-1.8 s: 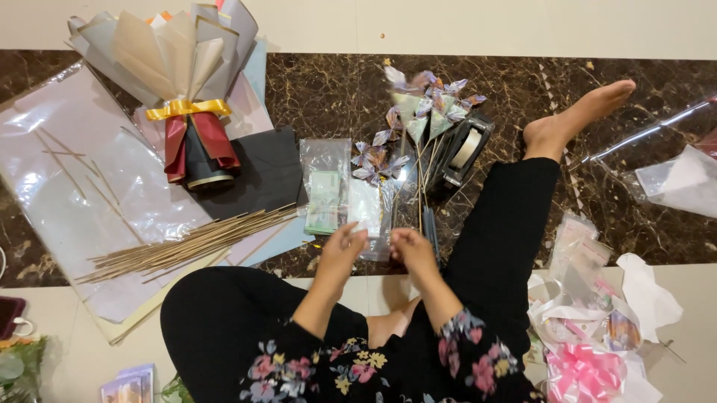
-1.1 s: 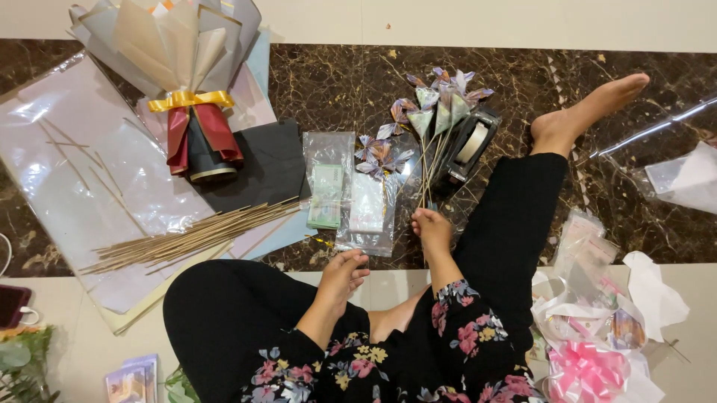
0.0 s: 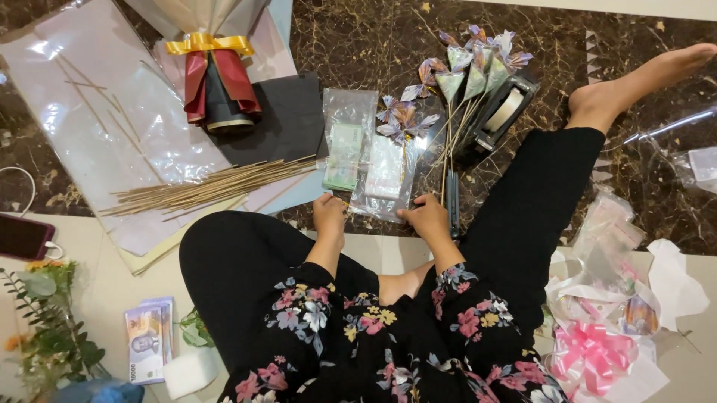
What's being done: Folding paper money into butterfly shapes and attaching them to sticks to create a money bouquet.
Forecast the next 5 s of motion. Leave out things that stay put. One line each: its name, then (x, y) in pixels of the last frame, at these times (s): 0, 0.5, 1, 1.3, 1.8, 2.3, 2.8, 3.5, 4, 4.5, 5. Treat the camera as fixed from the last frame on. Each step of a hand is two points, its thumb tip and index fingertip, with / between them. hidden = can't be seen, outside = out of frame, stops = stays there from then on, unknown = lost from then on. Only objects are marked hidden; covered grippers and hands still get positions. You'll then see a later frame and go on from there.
green banknote: (342, 157) (342, 157) (342, 157) (342, 157) (346, 154) (345, 161) (385, 182) (379, 212) (403, 202) (406, 192) (411, 193)
clear bag with white stack: (385, 170) (393, 166) (393, 162) (391, 153) stops
left hand: (339, 199)/(328, 195) (356, 208)/(357, 197) (361, 216)/(359, 199) (348, 200)/(353, 176) (346, 188)/(349, 181) (353, 190)/(355, 182) (358, 195)/(359, 188) (371, 206)/(364, 197) (369, 208)/(365, 203) (375, 208)/(371, 203) (378, 209)/(374, 208)
right hand: (400, 215)/(416, 207) (420, 203)/(428, 196) (399, 215)/(400, 203) (401, 211)/(402, 201) (402, 210)/(403, 201) (402, 206)/(403, 197) (439, 185)/(405, 190) (391, 219)/(389, 212) (437, 184)/(449, 176) (388, 207)/(394, 198) (402, 198)/(408, 203)

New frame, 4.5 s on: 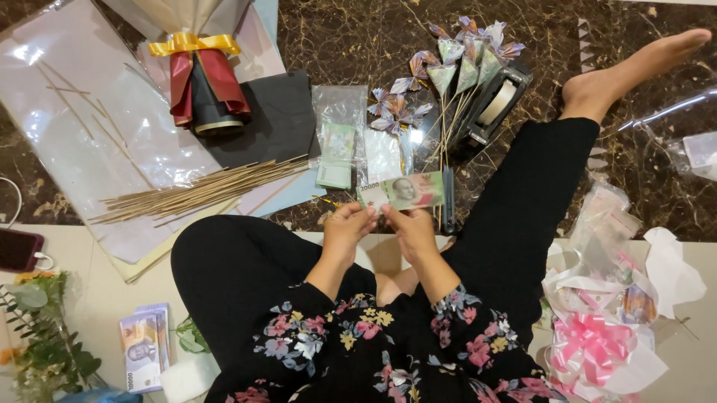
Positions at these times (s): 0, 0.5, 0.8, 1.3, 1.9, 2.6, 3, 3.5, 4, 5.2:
green banknote: (401, 194) (407, 195) (398, 191) (388, 189) (400, 201) (387, 210) (386, 211) (387, 213) (380, 217) (388, 202)
left hand: (371, 210)/(366, 205) (374, 212)/(370, 209) (365, 210)/(363, 208) (356, 208)/(356, 207) (364, 203)/(355, 191) (359, 211)/(357, 204) (358, 206)/(359, 197) (354, 202)/(358, 195) (374, 222)/(379, 214) (335, 189)/(340, 183)
right hand: (383, 208)/(390, 199) (398, 199)/(404, 204) (421, 192)/(426, 193) (449, 184)/(451, 182) (416, 201)/(423, 194) (407, 202)/(411, 192) (411, 202)/(412, 195) (416, 197)/(416, 189) (383, 220)/(382, 216) (420, 205)/(427, 198)

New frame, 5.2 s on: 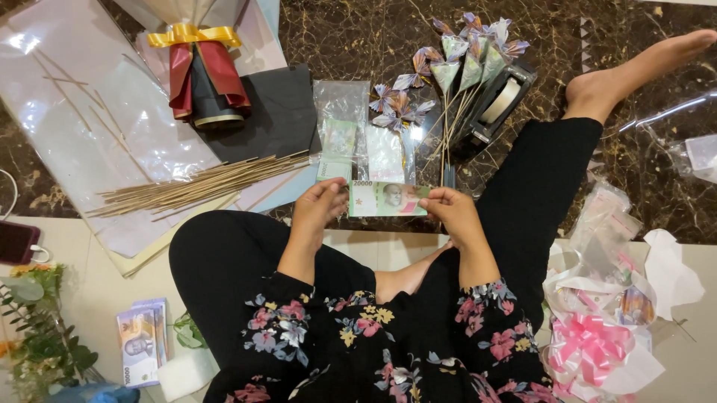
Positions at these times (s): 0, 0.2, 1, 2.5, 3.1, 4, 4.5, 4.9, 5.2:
green banknote: (389, 199) (389, 198) (412, 197) stops
pack of clear plastic sleeves: (608, 233) (608, 233) (608, 233) (601, 258) (617, 253) (481, 283) (437, 295) (434, 310) (418, 313)
single clear plastic sleeve: hidden hidden hidden hidden hidden hidden (524, 249) (516, 244) (478, 260)
left hand: (335, 186)/(341, 180) (358, 207)/(358, 205) (322, 192)/(322, 185) (413, 269)/(390, 273) (409, 267)/(391, 272) (450, 263)/(473, 230) (431, 263)/(426, 256) (428, 295)/(431, 265) (432, 289)/(429, 256)
right hand: (420, 203)/(427, 197) (421, 202)/(428, 195) (443, 200)/(450, 187) (585, 264)/(595, 263) (604, 269)/(621, 264) (470, 334)/(480, 328) (565, 248)/(579, 238) (575, 217)/(588, 207) (520, 212)/(554, 182)

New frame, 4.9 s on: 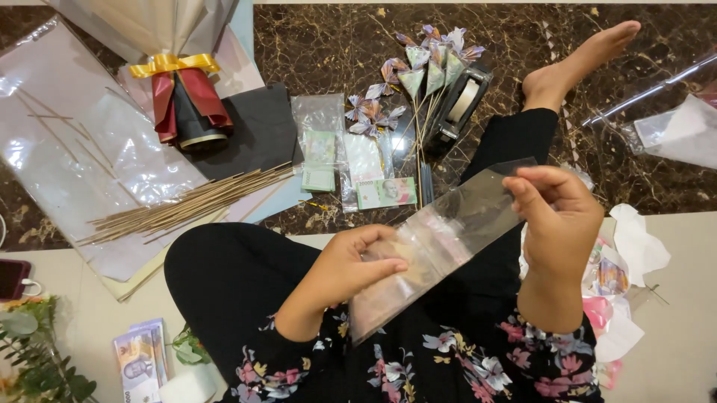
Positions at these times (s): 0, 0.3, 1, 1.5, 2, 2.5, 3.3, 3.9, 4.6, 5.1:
pack of clear plastic sleeves: (401, 274) (387, 278) (392, 262) (381, 261) (338, 228) (294, 197) (287, 199) stops
single clear plastic sleeve: (470, 213) (439, 231) (443, 200) (450, 194) (392, 214) (385, 217) (386, 218) (375, 218) (376, 228) (369, 246)
left hand: (399, 268)/(400, 242) (401, 261)/(397, 233) (394, 254)/(387, 226) (382, 252)/(377, 226) (325, 208)/(327, 199) (285, 188)/(278, 180) (281, 198)/(263, 188) (380, 221)/(359, 190) (374, 222)/(373, 209) (374, 230)/(366, 214)
right hand: (517, 182)/(527, 173) (474, 186)/(497, 155) (449, 206)/(444, 210) (474, 195)/(469, 195) (420, 208)/(419, 209) (415, 214)/(420, 197) (414, 207)/(419, 196) (396, 212)/(396, 200) (387, 222)/(389, 205) (383, 222)/(379, 213)

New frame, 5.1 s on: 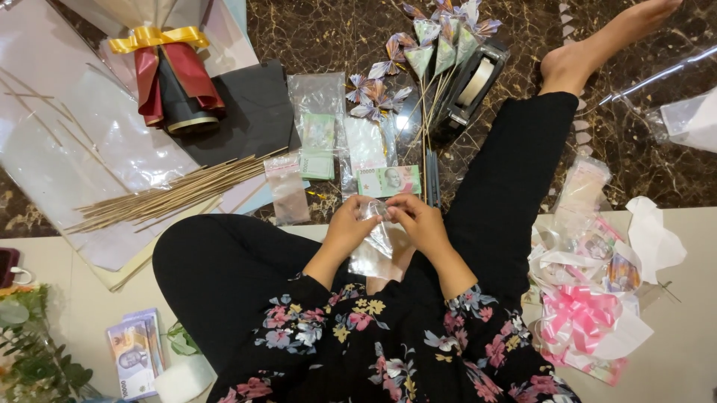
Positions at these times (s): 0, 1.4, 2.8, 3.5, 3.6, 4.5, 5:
single clear plastic sleeve: (375, 237) (366, 227) (360, 235) (358, 238) (358, 238) (359, 238) (369, 232)
left hand: (381, 220)/(372, 203) (375, 225)/(372, 200) (377, 228)/(372, 191) (381, 236)/(375, 204) (381, 235)/(375, 203) (380, 238)/(372, 203) (381, 221)/(378, 198)
right hand: (390, 212)/(387, 203) (383, 224)/(381, 218) (380, 219)/(379, 217) (378, 219)/(378, 221) (379, 219)/(377, 220) (383, 216)/(378, 216) (401, 202)/(407, 184)

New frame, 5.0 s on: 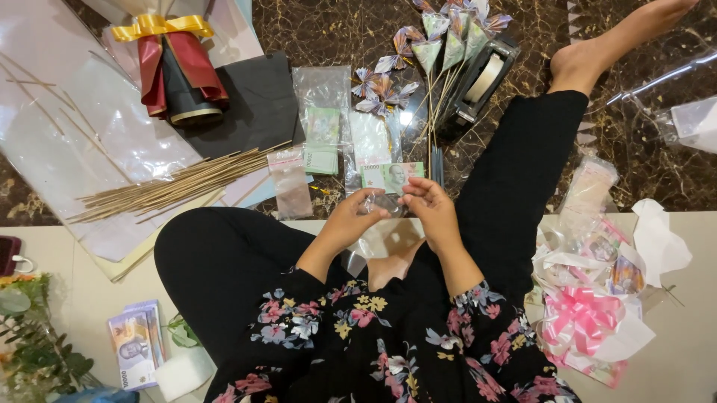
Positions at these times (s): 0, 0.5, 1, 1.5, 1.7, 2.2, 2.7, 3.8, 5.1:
green banknote: (393, 177) (393, 177) (393, 177) (393, 177) (393, 177) (393, 177) (389, 180) (391, 184) (378, 197)
single clear plastic sleeve: (373, 227) (374, 227) (387, 218) (385, 194) (381, 207) (365, 198) (333, 187) (327, 173) hidden
left hand: (385, 216)/(383, 193) (381, 217)/(389, 199) (378, 222)/(378, 209) (359, 194)/(355, 176) (373, 189)/(368, 169) (365, 202)/(358, 179) (334, 194)/(330, 179) (355, 200)/(341, 163) (325, 180)/(335, 165)
right hand: (406, 197)/(412, 179) (399, 201)/(404, 183) (409, 200)/(412, 185) (416, 191)/(422, 181) (388, 210)/(387, 204) (378, 215)/(378, 210) (407, 189)/(405, 165) (418, 196)/(414, 181) (407, 204)/(414, 198)

